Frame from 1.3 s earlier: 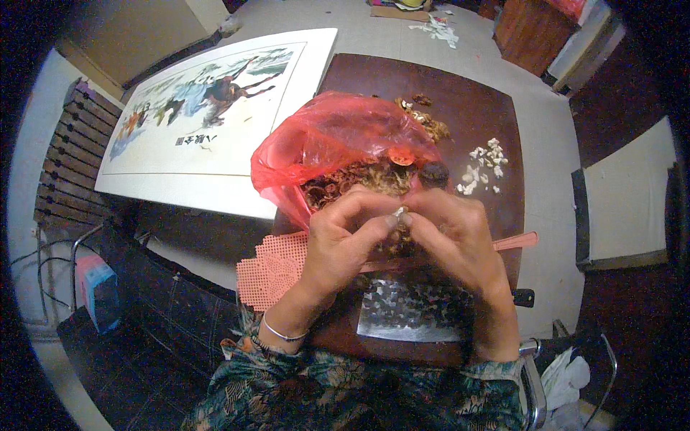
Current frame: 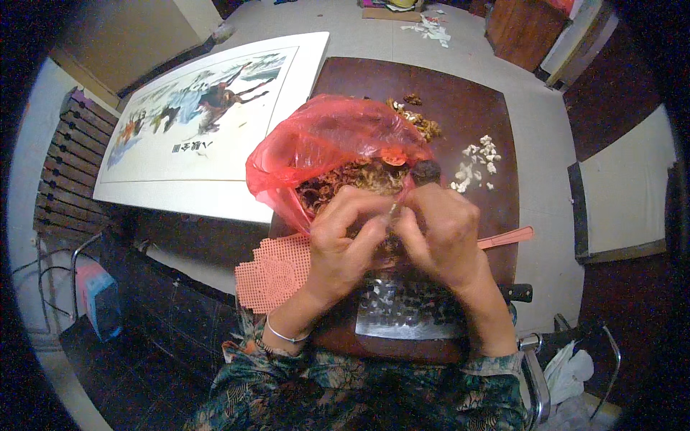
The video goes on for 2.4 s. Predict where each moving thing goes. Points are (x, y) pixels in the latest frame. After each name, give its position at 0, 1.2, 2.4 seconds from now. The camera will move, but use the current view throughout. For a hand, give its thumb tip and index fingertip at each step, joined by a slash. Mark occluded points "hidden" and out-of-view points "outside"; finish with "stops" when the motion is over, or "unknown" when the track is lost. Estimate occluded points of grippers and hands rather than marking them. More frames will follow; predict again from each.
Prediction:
small pale walnut kernel: (394, 214) hidden (374, 309)
left hand: (382, 219)/(387, 205) (379, 222)/(379, 206) (358, 310)/(377, 296)
right hand: (404, 211)/(413, 210) (401, 211)/(405, 209) (394, 315)/(400, 306)

